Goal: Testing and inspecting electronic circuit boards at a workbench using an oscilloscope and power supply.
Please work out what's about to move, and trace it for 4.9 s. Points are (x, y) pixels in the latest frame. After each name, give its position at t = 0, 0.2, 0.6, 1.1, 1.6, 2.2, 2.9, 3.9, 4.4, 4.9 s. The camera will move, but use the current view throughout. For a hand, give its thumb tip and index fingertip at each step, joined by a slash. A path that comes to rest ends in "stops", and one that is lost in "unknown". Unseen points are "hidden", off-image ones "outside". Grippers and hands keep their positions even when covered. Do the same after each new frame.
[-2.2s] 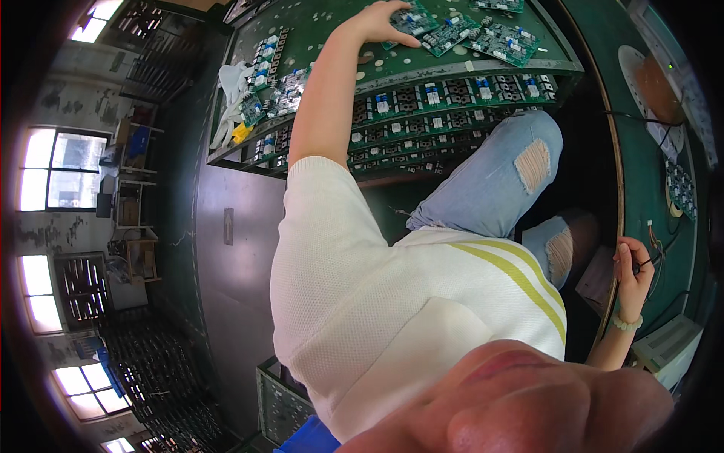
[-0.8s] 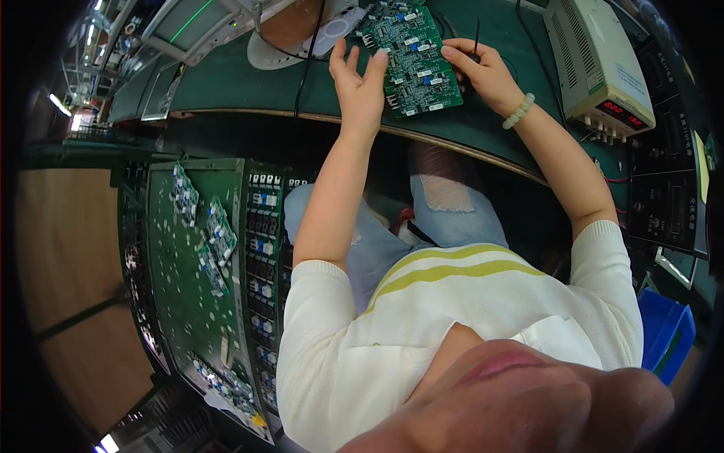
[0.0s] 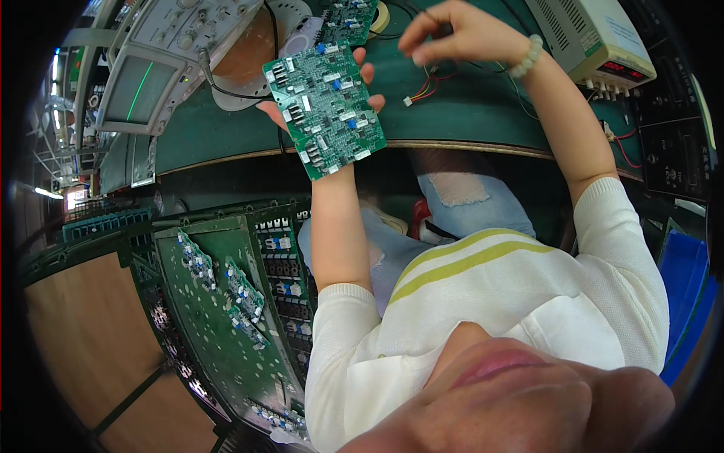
green three-display circuit board: (325, 110) (348, 113) (394, 97) (400, 93) (404, 83) (405, 91) (407, 97) (422, 94) stops
small black-handled screwdriver: (405, 35) (421, 77) (459, 25) (448, 44) (457, 42) (444, 43) (443, 54) (443, 49) stops
test cable with white connector: (408, 101) (412, 103) (404, 31) (403, 37) (412, 34) hidden hidden hidden hidden hidden
left hand: (257, 108)/(336, 47) (283, 95)/(341, 54) (385, 59)/(371, 44) (394, 56)/(374, 40) (410, 63)/(358, 41) (386, 69)/(375, 63) (389, 75)/(363, 59) (427, 92)/(378, 59) (428, 91)/(370, 56) (427, 92)/(372, 56)
right hand: (419, 59)/(407, 53) (431, 101)/(418, 87) (422, 39)/(413, 33) (422, 45)/(416, 37) (428, 39)/(423, 32) (428, 44)/(423, 35) (424, 47)/(409, 31) (409, 60)/(418, 38) stops

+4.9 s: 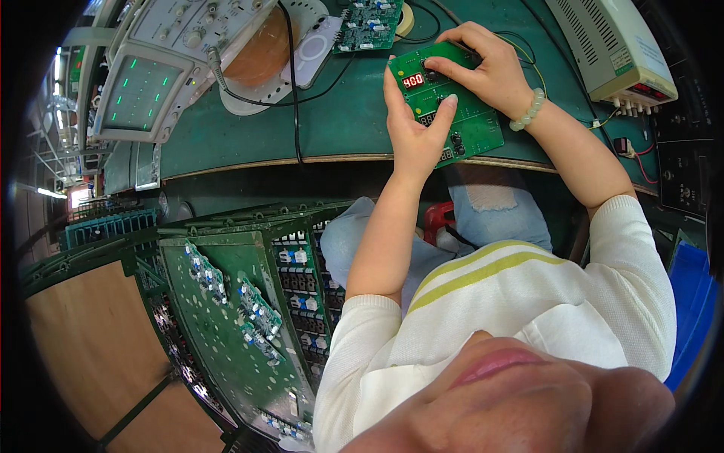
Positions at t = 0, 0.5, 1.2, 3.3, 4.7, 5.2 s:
green three-display circuit board: (449, 103) (442, 98) (430, 97) (428, 95) (435, 97) (429, 87)
small black-handled screwdriver: (473, 55) (466, 51) hidden hidden (483, 49) (484, 45)
left hand: (454, 102)/(395, 61) (447, 95)/(390, 63) (433, 92)/(374, 68) (435, 91)/(374, 69) (425, 93)/(429, 71) (420, 80)/(414, 65)
right hand: (435, 68)/(446, 41) (436, 71)/(443, 33) (439, 66)/(447, 50) (441, 64)/(450, 53) (453, 47)/(439, 29) (453, 37)/(438, 25)

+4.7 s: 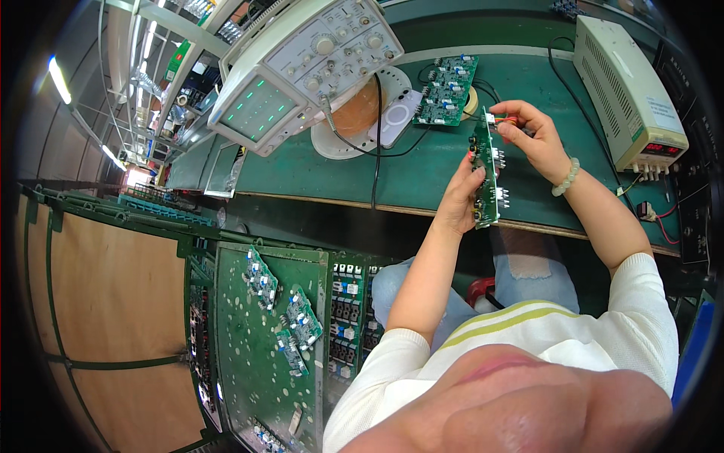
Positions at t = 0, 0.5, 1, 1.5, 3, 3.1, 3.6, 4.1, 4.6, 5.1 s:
green three-display circuit board: (486, 170) (483, 161) (486, 164) (462, 149) (461, 154) (460, 150) (462, 152) (465, 155) (468, 155) (479, 156)
small black-handled screwdriver: (525, 130) (525, 127) (526, 124) (523, 126) (513, 171) (513, 162) (514, 143) (516, 139) (524, 128) (507, 136)
test cable with white connector: (491, 118) (492, 116) (494, 119) (482, 120) (481, 148) (485, 143) hidden hidden hidden hidden
left hand: (479, 165)/(485, 148) (476, 154)/(473, 142) (487, 178)/(479, 145) (457, 153)/(458, 132) (480, 169)/(434, 136) (473, 164)/(422, 133) (469, 160)/(415, 132) (478, 166)/(424, 132) (480, 168)/(427, 132) (497, 175)/(439, 131)
right hand: (502, 128)/(493, 113) (502, 120)/(492, 110) (508, 121)/(497, 115) (498, 128)/(490, 118) (497, 151)/(491, 143) (497, 144)/(495, 138) (500, 137)/(496, 126) (502, 133)/(496, 122) (507, 124)/(504, 115) (480, 161)/(501, 101)

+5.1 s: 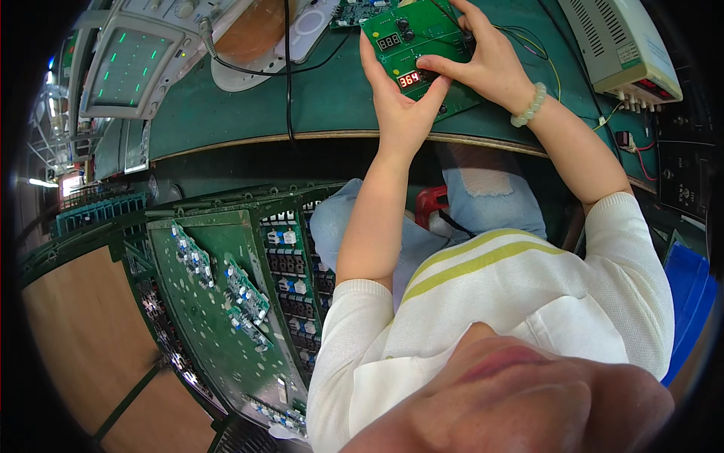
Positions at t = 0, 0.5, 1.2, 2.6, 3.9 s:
green three-display circuit board: (425, 59) (424, 62) (424, 61) (402, 62) (401, 60)
left hand: (451, 81)/(368, 31) (447, 80)/(366, 34) (441, 77)/(366, 34) (339, 71)/(355, 35) (344, 70)/(350, 35)
right hand: (428, 65)/outside (427, 65)/outside (428, 59)/outside (435, 63)/(447, 51) (435, 56)/(445, 45)

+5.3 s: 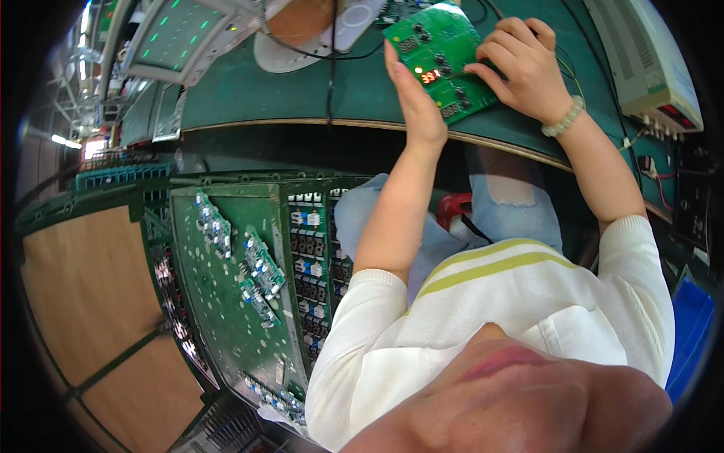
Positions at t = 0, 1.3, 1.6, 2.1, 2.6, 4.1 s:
green three-display circuit board: (442, 63) (464, 60) (466, 54) (439, 48) (433, 43) (436, 33)
small black-handled screwdriver: hidden (530, 53) (528, 58) (544, 78) (522, 106) (512, 63)
test cable with white connector: hidden (486, 39) (481, 44) (480, 52) (465, 72) hidden
left hand: (391, 65)/(397, 33) (453, 67)/(435, 49) (471, 79)/(462, 56) (417, 58)/(447, 50) (445, 76)/(419, 43) (465, 88)/(391, 28)
right hand: (479, 64)/(489, 55) (496, 47)/(483, 29) (494, 55)/(480, 36) (495, 63)/(474, 44) (485, 77)/(480, 65) (503, 52)/(495, 44)

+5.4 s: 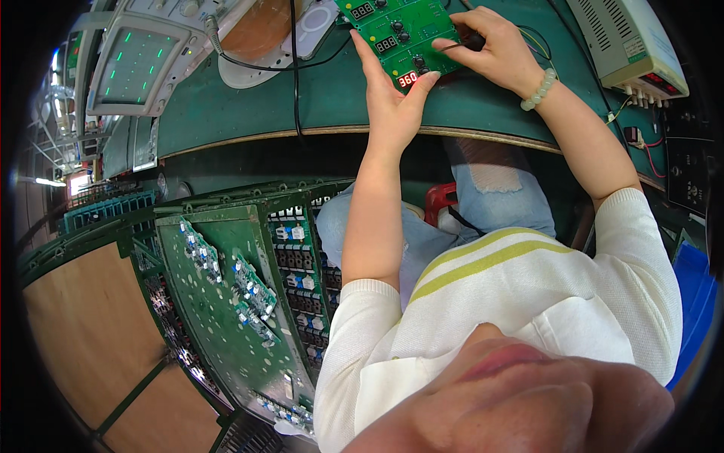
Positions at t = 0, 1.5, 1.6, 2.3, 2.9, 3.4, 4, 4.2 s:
small black-handled screwdriver: (468, 43) (471, 41) (471, 41) (472, 41) (471, 41) (477, 21) hidden hidden
left hand: (438, 78)/(351, 34) (450, 83)/(355, 34) (450, 84)/(356, 34) (443, 81)/(358, 34) (452, 83)/(359, 33) (444, 84)/(348, 34) stops
right hand: (444, 49)/(459, 30) (438, 65)/(468, 34) (438, 65)/(467, 34) (440, 65)/(468, 32) (443, 60)/(465, 32) (451, 39)/(459, 14) (451, 54)/(457, 39) (458, 61)/(460, 49)

